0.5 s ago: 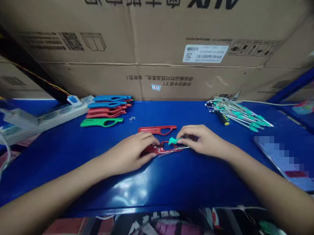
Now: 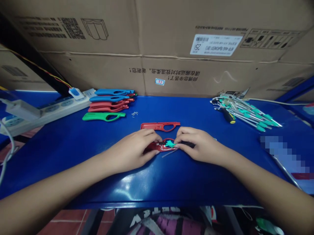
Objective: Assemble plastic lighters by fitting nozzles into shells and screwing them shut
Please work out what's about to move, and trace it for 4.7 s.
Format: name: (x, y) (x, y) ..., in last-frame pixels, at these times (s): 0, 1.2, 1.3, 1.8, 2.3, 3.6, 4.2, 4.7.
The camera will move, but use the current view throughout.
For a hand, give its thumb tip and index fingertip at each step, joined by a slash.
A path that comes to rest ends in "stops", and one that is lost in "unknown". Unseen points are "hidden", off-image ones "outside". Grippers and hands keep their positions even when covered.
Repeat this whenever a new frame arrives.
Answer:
left hand: (158, 151)/(162, 145) (160, 154)/(165, 146) (160, 153)/(164, 146) (166, 151)/(168, 142) (166, 149)/(168, 144) (168, 150)/(168, 142) (168, 151)/(169, 142) (163, 150)/(172, 141)
right hand: (177, 145)/(175, 146) (178, 148)/(175, 149) (177, 148)/(176, 149) (175, 151)/(173, 150) (176, 151)/(170, 151) stops

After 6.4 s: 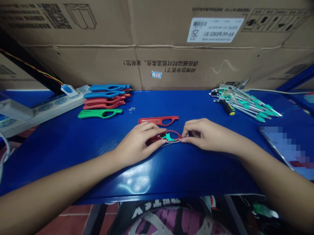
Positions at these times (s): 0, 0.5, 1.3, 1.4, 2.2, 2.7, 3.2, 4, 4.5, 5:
left hand: (164, 142)/(169, 132) (160, 141)/(169, 134) (160, 142)/(167, 140) (161, 143)/(168, 141) (158, 144)/(171, 138) (158, 145)/(170, 139) (158, 145)/(170, 139) (158, 146)/(170, 139) (162, 143)/(168, 141) (161, 143)/(169, 141)
right hand: (182, 140)/(184, 141) (179, 144)/(173, 139) (177, 137)/(178, 135) (178, 137)/(179, 137) (179, 136)/(180, 137) (179, 135)/(181, 137) (181, 134)/(181, 137) (181, 137)/(182, 140) (181, 135)/(182, 136) (181, 142)/(177, 141)

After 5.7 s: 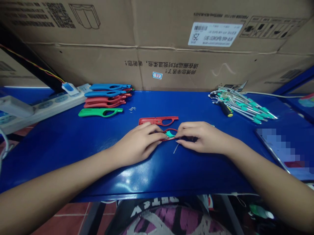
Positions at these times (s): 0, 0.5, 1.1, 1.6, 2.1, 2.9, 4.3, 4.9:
metal nozzle assembly with green trigger: (170, 134) (169, 134) (169, 134) (171, 134) (170, 133) (177, 133) hidden (178, 136)
small clear gas tank with valve: hidden hidden hidden hidden hidden (223, 95) (167, 144) (164, 136)
left hand: (161, 142)/(168, 141) (161, 141)/(169, 140) (161, 141)/(168, 140) (160, 141)/(169, 140) (155, 141)/(160, 130) (158, 140)/(165, 129) (168, 148)/(173, 148) (165, 137)/(168, 137)
right hand: (179, 142)/(174, 141) (180, 141)/(173, 141) (179, 144)/(173, 142) (207, 104)/(207, 98) (216, 106)/(228, 100) (217, 97)/(216, 96) (175, 144)/(170, 143) (178, 139)/(175, 137)

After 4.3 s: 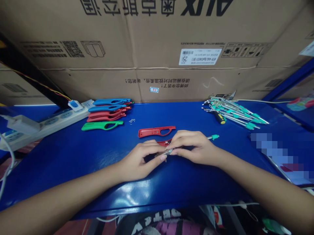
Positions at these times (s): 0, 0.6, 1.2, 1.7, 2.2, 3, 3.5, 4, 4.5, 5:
red lighter shell half: (162, 144) (166, 148) (165, 148) (169, 148) stops
metal nozzle assembly with green trigger: hidden (176, 145) (170, 144) stops
small clear gas tank with valve: (165, 153) (162, 146) (158, 145) (163, 146) stops
left hand: (166, 158)/(171, 158) (163, 147)/(166, 146) (162, 148)/(160, 146) (163, 149)/(164, 147) (163, 150)/(164, 148) (165, 152)/(168, 149) (165, 150)/(167, 147) stops
right hand: (173, 154)/(168, 152) (176, 148)/(174, 146) (173, 147)/(175, 147) (173, 146)/(168, 148) (172, 145)/(168, 146) (171, 146)/(172, 150) (170, 144)/(173, 146) (168, 146)/(173, 147) (168, 143)/(168, 145) (169, 144)/(171, 146)

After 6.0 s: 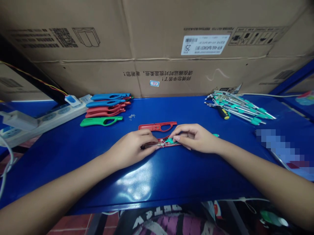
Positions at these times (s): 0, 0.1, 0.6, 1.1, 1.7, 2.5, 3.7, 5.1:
small clear gas tank with valve: (157, 145) (157, 145) (159, 144) (157, 145) (155, 145) (155, 144) (158, 143) (161, 139)
left hand: (158, 147)/(161, 145) (158, 147)/(161, 145) (157, 147)/(161, 145) (159, 147)/(159, 143) (156, 146)/(157, 143) (157, 147)/(158, 143) (160, 147)/(164, 143) (162, 151)/(173, 143)
right hand: (173, 140)/(171, 139) (173, 140)/(171, 139) (174, 140)/(171, 140) (173, 140)/(171, 140) (174, 139)/(172, 140) (175, 152)/(160, 140) (178, 141)/(178, 142) (180, 138)/(179, 140)

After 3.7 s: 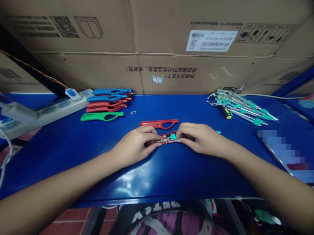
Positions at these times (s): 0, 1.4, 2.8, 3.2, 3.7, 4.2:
left hand: (161, 144)/(166, 140) (163, 149)/(174, 141) (163, 149)/(173, 141) (163, 149)/(173, 141) (165, 142)/(172, 138) (164, 141)/(169, 143)

